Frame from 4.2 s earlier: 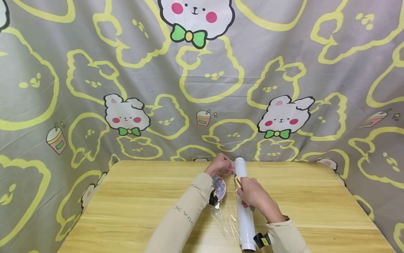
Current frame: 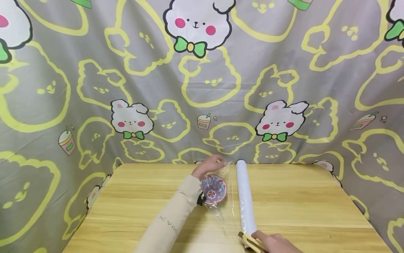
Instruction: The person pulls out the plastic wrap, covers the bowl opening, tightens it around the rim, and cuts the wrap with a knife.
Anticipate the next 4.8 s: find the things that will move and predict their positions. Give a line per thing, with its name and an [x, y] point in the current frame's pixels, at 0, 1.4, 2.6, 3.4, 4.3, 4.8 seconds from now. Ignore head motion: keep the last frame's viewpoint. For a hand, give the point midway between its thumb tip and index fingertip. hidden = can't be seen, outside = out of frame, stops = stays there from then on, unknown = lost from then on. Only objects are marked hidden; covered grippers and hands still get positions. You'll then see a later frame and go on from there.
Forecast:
yellow and grey utility knife: [253, 244] [284, 202] [291, 207] [292, 211] stops
left hand: [225, 163] [202, 195] stops
right hand: [254, 247] [286, 194] [293, 200] [295, 191] [231, 197] [225, 201]

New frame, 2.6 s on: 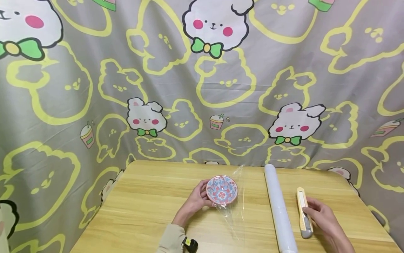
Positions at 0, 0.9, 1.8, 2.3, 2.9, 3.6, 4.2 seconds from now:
right hand: [306, 205] [309, 196] [242, 198] [236, 202] [235, 203] [231, 217] [229, 216]

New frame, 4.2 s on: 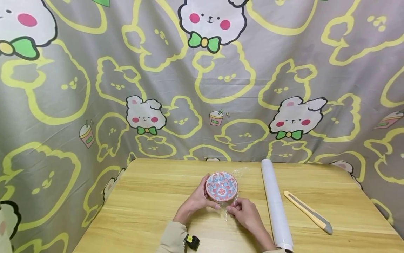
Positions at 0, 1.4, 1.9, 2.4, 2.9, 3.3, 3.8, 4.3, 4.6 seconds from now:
right hand: [230, 212] [236, 196] [240, 197] [238, 197] [234, 207] [228, 204] [225, 206] [236, 195] [236, 197]

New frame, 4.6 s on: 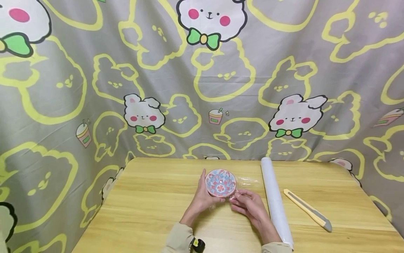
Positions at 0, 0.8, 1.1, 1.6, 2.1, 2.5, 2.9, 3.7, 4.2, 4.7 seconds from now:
right hand: [236, 196] [246, 189] [250, 190] [256, 188] [247, 181] [250, 185] [242, 192] [243, 191] [233, 200] [234, 197]

